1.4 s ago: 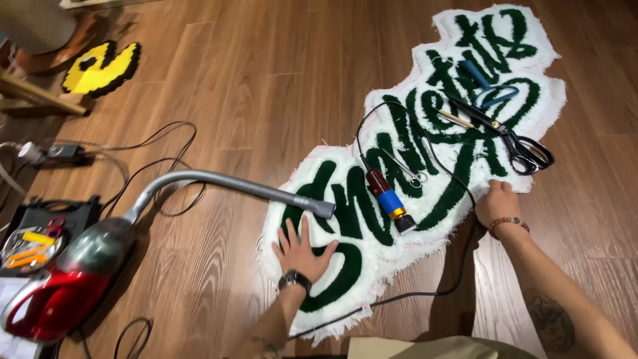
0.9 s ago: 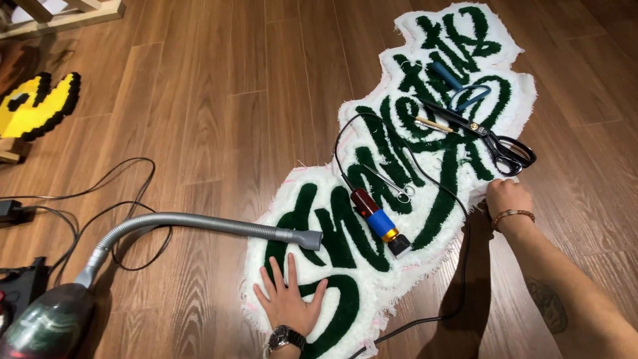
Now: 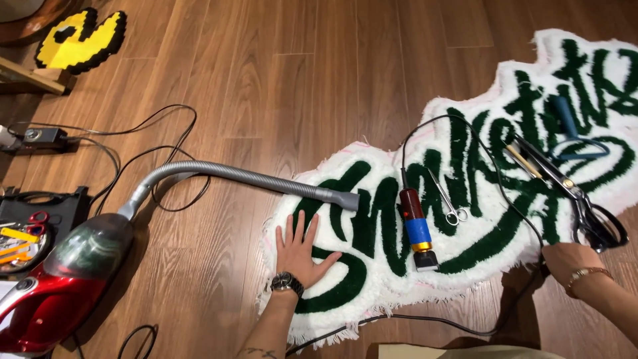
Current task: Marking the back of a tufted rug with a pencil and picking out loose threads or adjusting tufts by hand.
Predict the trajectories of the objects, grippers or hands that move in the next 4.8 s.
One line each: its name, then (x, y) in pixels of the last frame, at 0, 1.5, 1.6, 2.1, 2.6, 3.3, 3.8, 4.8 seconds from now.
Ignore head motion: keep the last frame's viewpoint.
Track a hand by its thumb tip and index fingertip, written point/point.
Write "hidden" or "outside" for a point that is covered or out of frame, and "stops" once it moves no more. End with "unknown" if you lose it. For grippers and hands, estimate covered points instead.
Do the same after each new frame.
white tufted rug with green lettering: (459, 194) (452, 211) (452, 211) (452, 211) (452, 211) (452, 211) (452, 211) (448, 201)
grey vacuum hose: (234, 174) (224, 187) (222, 187) (218, 174) (208, 156) (211, 134) stops
red and blue electric trimmer: (417, 228) (413, 241) (412, 240) (411, 246) (406, 248) (406, 248) (489, 208) (510, 220)
wooden pencil-like tool: (523, 162) (523, 162) (523, 162) (523, 162) (514, 169) (433, 175) (486, 175) (438, 177)
left hand: (341, 255)/(314, 215) (324, 230)/(318, 210) (317, 240)/(314, 220) (297, 229)/(305, 211) (302, 173)/(296, 144) (345, 181)/(319, 168) (344, 175)/(316, 165) (355, 179)/(352, 174)
right hand: (555, 261)/(561, 272) (395, 240)/(404, 239) (392, 235)/(405, 238) (401, 221)/(424, 228) (520, 190)/(523, 182) (421, 202)/(432, 210) (476, 218)/(499, 206) (411, 213)/(417, 202)

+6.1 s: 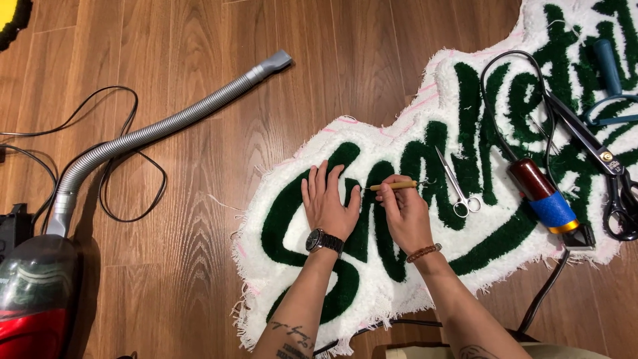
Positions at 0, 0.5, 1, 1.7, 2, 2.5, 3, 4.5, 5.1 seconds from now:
white tufted rug with green lettering: (454, 189) (454, 189) (454, 189) (454, 189) (454, 189) (451, 191) (469, 187) (604, 194) (589, 194)
wooden pencil-like tool: (394, 185) (390, 183) (385, 183) (381, 182) (382, 182) (381, 183) (414, 193) outside outside
left hand: (357, 186)/(342, 166) (355, 185)/(342, 166) (356, 184)/(342, 165) (356, 184)/(342, 165) (345, 177)/(331, 159) (334, 174)/(295, 150) (354, 173)/(349, 164) outside (546, 265)/(504, 213)
right hand: (385, 185)/(384, 184) (385, 182)/(383, 181) (382, 183)/(379, 184) (375, 185)/(375, 184) (377, 184)/(376, 183) (372, 185)/(372, 184) (397, 187)/(394, 186) (602, 222)/(589, 211) (603, 233)/(626, 226)

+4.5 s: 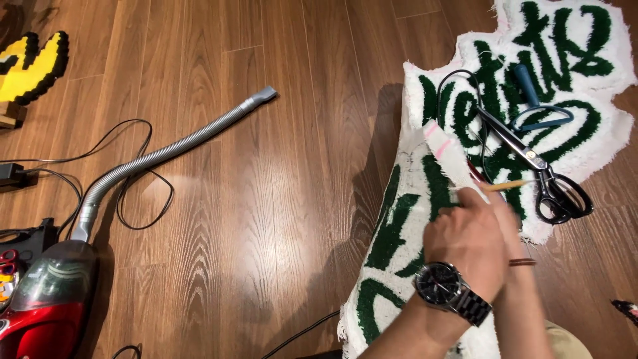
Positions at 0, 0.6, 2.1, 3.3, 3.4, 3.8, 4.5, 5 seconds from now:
white tufted rug with green lettering: (469, 175) (457, 174) (443, 180) (441, 180) (442, 181) (442, 180) (438, 183) (436, 185)
wooden pencil-like tool: (503, 185) (502, 191) (424, 180) (424, 177) stops
left hand: (481, 220)/(470, 214) (419, 218)/(389, 184) (395, 219)/(356, 187) (395, 218)/(356, 187) (395, 218)/(357, 186) (384, 210)/(376, 198) (373, 202)/(375, 206) (372, 209)/(370, 201)
right hand: (470, 193)/(467, 190) (467, 199)/(478, 192) (397, 193)/(395, 192) (397, 188)/(395, 190) (396, 189)/(395, 190) (398, 186)/(396, 188) stops

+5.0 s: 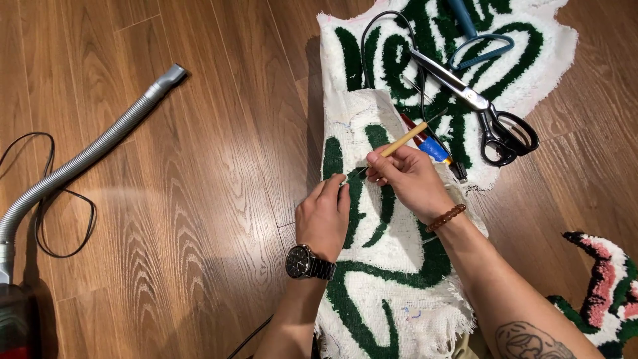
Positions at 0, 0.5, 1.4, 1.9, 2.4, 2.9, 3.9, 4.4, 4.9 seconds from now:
wooden pencil-like tool: (404, 140) (402, 140) (393, 151) (357, 184) hidden hidden (363, 228) (358, 231) hidden
left hand: (345, 188)/(343, 179) (335, 179)/(333, 188) (320, 173)/(324, 172) (319, 171)/(324, 169) (329, 173)/(333, 171) (332, 180)/(330, 171) (335, 180)/(329, 164) (331, 173)/(331, 164) (335, 167)/(331, 162)
right hand: (371, 155)/(371, 158) (371, 153)/(370, 157) (359, 157)/(357, 149) (369, 170)/(342, 149) (359, 144)/(358, 141) (411, 99)/(400, 88) (345, 187)/(345, 189) (341, 187)/(345, 186) (342, 185)/(349, 183)

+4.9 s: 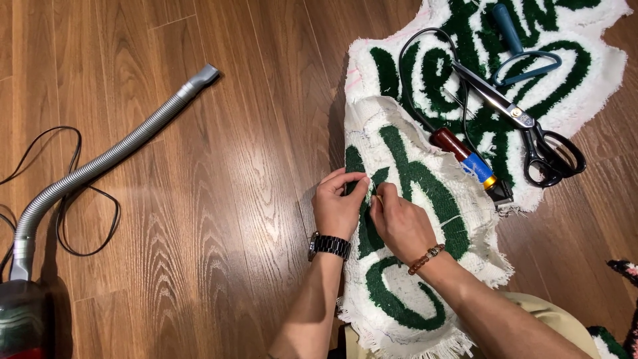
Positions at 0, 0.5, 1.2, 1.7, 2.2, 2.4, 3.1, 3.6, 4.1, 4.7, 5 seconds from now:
left hand: (368, 180)/(364, 174) (365, 179)/(362, 173) (363, 186)/(365, 183) (363, 180)/(365, 183) (361, 180)/(364, 181) (360, 179)/(363, 181) (364, 187)/(365, 181) (364, 184)/(362, 186) (369, 187)/(366, 189) (359, 179)/(360, 184) (354, 187)/(356, 181)

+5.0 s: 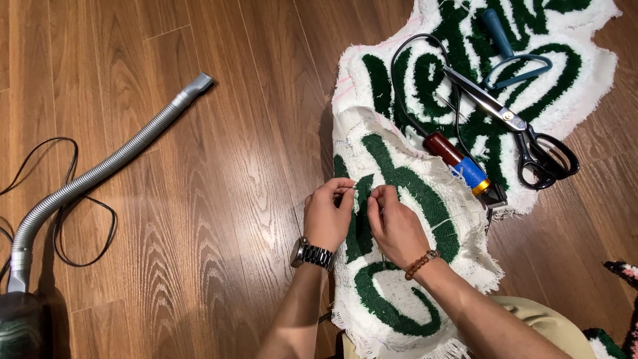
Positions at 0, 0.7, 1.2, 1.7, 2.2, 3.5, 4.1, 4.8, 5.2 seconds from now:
right hand: (374, 202)/(375, 201) (367, 203)/(369, 202) (365, 202)/(368, 201) (362, 202)/(365, 204) (362, 201)/(364, 203) (361, 202)/(367, 200) (360, 200)/(364, 200) (361, 195)/(367, 191) (359, 193)/(364, 188)

